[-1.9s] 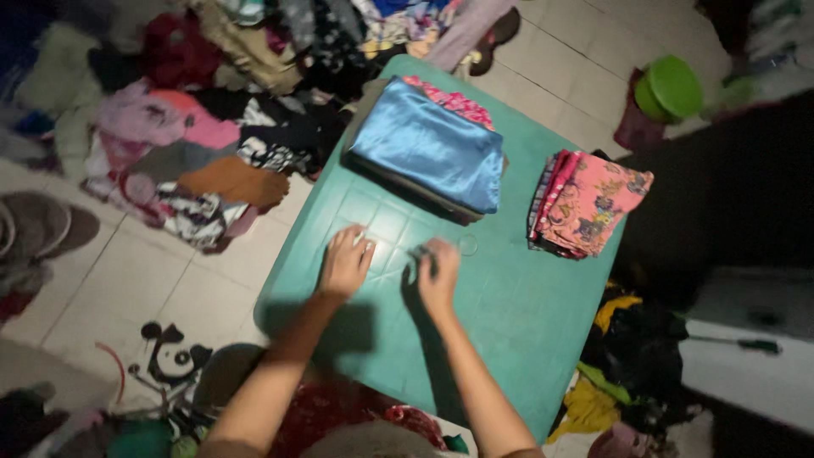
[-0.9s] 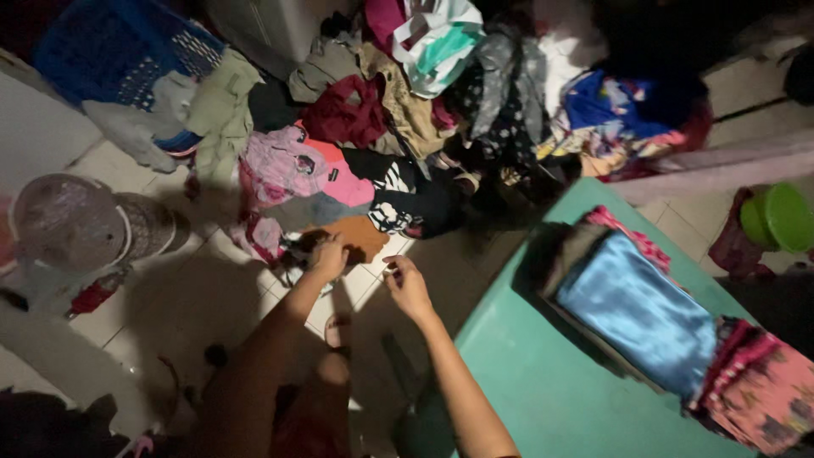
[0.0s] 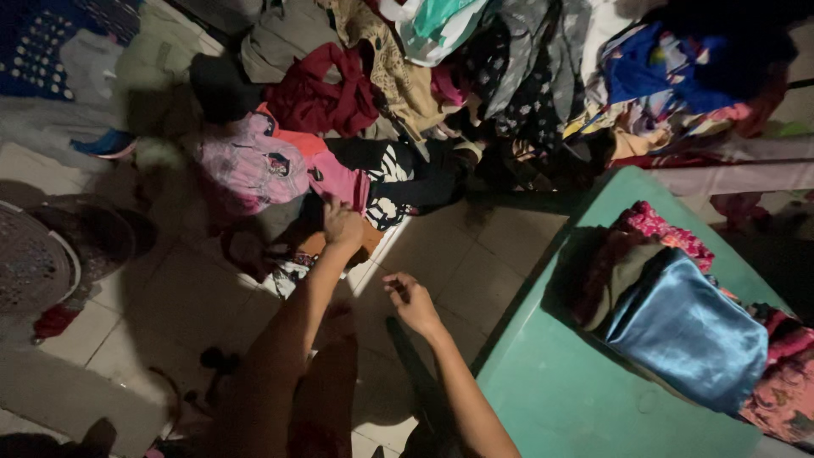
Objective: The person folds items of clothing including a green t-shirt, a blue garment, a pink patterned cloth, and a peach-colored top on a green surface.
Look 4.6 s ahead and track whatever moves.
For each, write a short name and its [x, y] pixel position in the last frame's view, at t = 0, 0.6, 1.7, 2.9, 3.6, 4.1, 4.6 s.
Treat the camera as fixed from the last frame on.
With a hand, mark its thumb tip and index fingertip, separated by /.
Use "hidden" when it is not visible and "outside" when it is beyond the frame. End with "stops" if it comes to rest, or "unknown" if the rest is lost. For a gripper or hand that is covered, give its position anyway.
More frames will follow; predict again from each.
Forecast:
pink plaid garment: [252, 165] [252, 165] [247, 191] [328, 285] [559, 427] outside outside
plain pink garment: [338, 182] [318, 176] [322, 205] [345, 214] stops
left hand: [361, 215]/[353, 215] [343, 225]/[333, 238] [297, 231]/[290, 224] [154, 324]/[139, 291] outside outside outside
right hand: [393, 294]/[386, 281] [402, 297]/[396, 285] [343, 244]/[347, 218] [385, 310]/[394, 283] outside outside outside

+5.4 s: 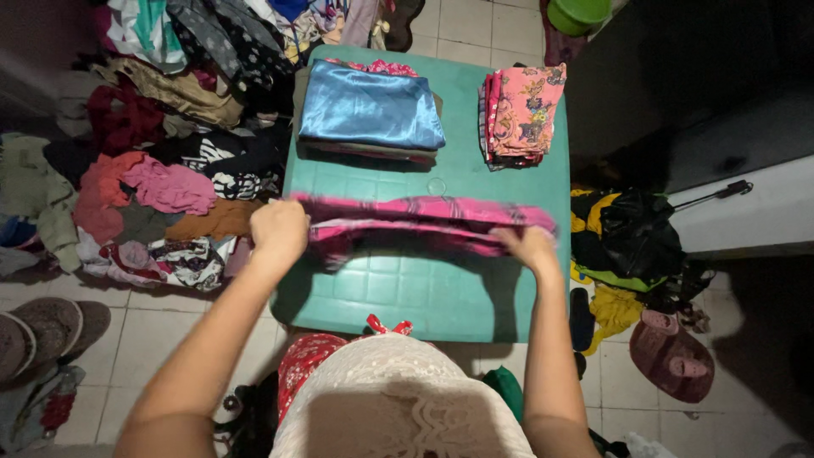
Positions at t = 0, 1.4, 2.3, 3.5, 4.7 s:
pink plaid garment: [413, 224] [405, 213] [418, 231] [388, 257] [422, 260]
left hand: [302, 212]/[293, 215] [291, 180]/[312, 178] [377, 209]/[381, 202] [256, 211]/[251, 218] [428, 271]/[424, 251]
right hand: [495, 239]/[519, 241] [494, 238]/[498, 226] [466, 223]/[467, 203] [535, 253]/[548, 254] [448, 262]/[454, 253]

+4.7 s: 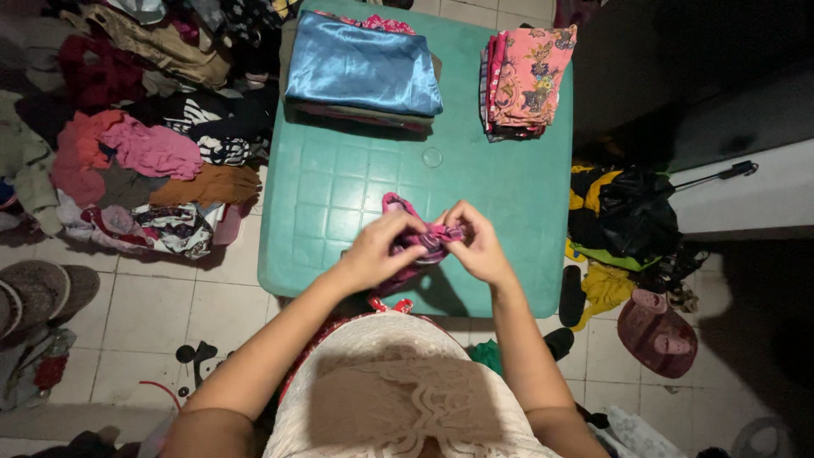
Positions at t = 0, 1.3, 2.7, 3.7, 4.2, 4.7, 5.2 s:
pink plaid garment: [417, 239] [435, 259] [420, 219] [429, 222] [432, 226] [437, 225] [441, 214]
left hand: [424, 252]/[420, 230] [352, 247]/[343, 231] [380, 274]/[366, 266] [401, 293]/[407, 277] [400, 288]/[403, 281] [390, 305]/[403, 282] [393, 279]/[406, 266]
right hand: [445, 240]/[451, 231] [526, 260]/[535, 250] [436, 232]/[444, 228] [427, 177]/[437, 166] [429, 168]/[432, 170] [420, 188]/[423, 165] [413, 280]/[424, 243]

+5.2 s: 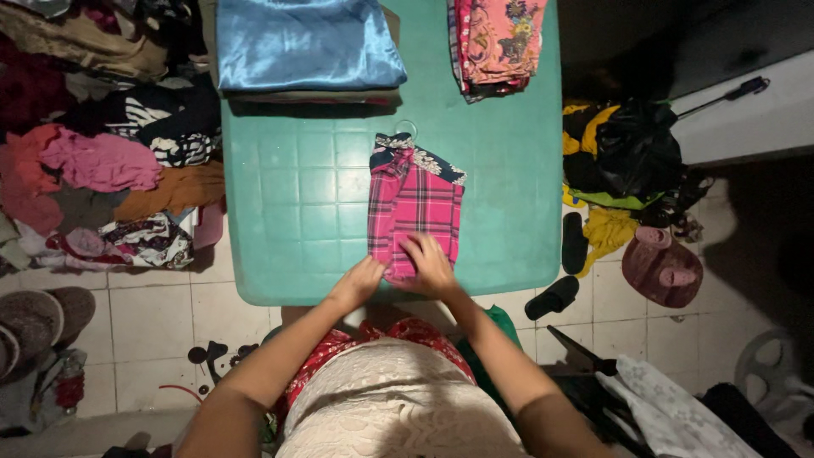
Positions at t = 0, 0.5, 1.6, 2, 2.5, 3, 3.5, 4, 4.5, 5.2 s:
pink plaid garment: [415, 210] [406, 213] [414, 200] [435, 144] [475, 27] [475, 29] [497, 15] [534, 12] stops
left hand: [373, 278]/[385, 262] [380, 269]/[382, 251] [414, 159]/[414, 154] [405, 115]/[423, 119] [472, 47]/[441, 12] [470, 67]/[461, 15] [442, 211]/[446, 182] [367, 216]/[366, 210] [195, 251]/[195, 246] [86, 214]/[73, 212]
right hand: [393, 282]/[400, 240] [454, 251]/[449, 247] [410, 179]/[403, 160] [468, 110]/[466, 100] outside [518, 26]/outside [468, 8]/outside [362, 199]/[363, 178] [223, 250]/[218, 240] [165, 234]/[158, 223]

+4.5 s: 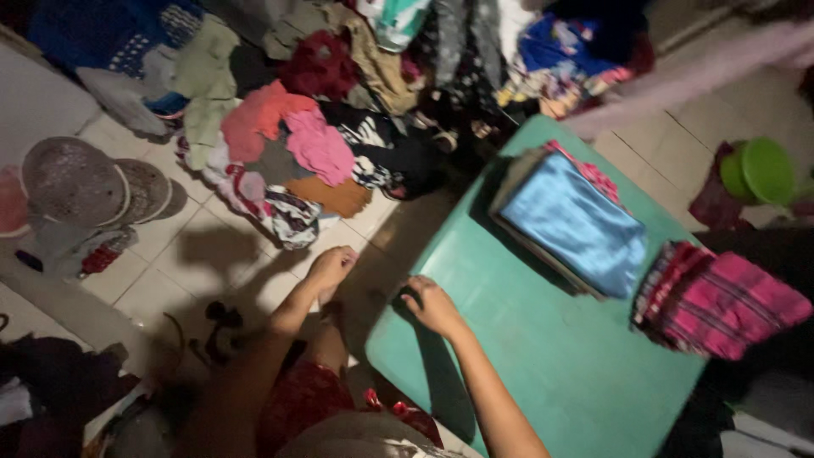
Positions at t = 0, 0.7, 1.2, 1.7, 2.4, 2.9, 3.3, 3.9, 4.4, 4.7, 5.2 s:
coral t-shirt with white print: [270, 108] [270, 108] [275, 109] [269, 106] [263, 95] [263, 95] [267, 115] [255, 115] [278, 156] [388, 252] outside
left hand: [352, 262]/[354, 258] [278, 156]/[270, 147] [276, 134]/[276, 129] [276, 132]/[268, 127] [333, 136]/[336, 135] [301, 205]/[295, 189] [292, 213]/[281, 197] [304, 201]/[294, 189] [334, 193]/[322, 182] [350, 209]/[345, 190] [508, 326]/[510, 335]
right hand: [404, 297]/[404, 284] [340, 230]/[340, 216] [328, 217]/[325, 204] [343, 228]/[336, 216] [336, 186]/[340, 171] [315, 177]/[311, 160] [303, 166]/[301, 164] [327, 134]/[323, 136] [356, 146]/[364, 159] [500, 231]/[523, 209] [636, 431]/[667, 419]

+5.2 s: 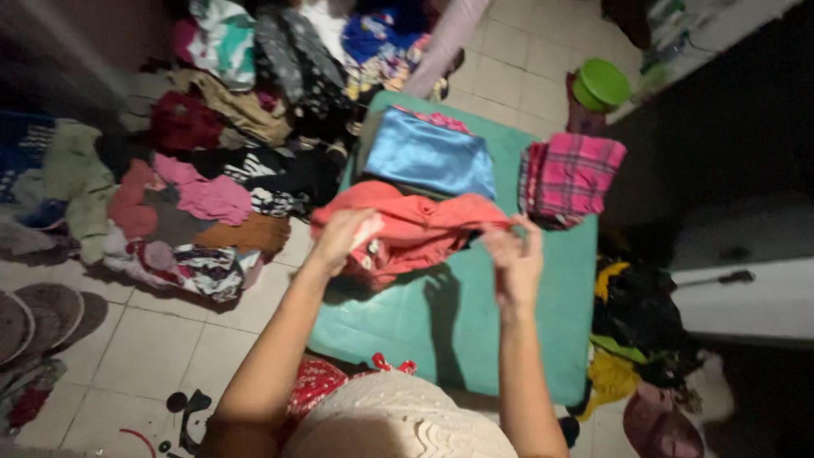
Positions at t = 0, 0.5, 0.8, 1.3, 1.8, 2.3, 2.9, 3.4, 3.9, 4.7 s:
coral t-shirt with white print: [407, 229] [501, 315] [509, 313] [488, 300] [525, 333] [472, 309] [442, 286] [414, 287] [497, 268] [462, 245]
left hand: [366, 212]/[375, 220] [477, 251]/[502, 278] [431, 266]/[432, 254] [434, 259]/[464, 261] [450, 283]/[460, 277] [398, 317]/[379, 316] [361, 277]/[360, 282] [348, 236]/[350, 246] [389, 257]/[389, 236] [366, 232]/[376, 230]
right hand: [491, 239]/[512, 220] [477, 284]/[489, 263] [528, 307]/[501, 290] [499, 298]/[505, 291] [498, 316]/[480, 310] [456, 338]/[460, 315] [451, 334]/[468, 300] [446, 354]/[460, 357] [511, 285]/[540, 271] [492, 295]/[496, 284]

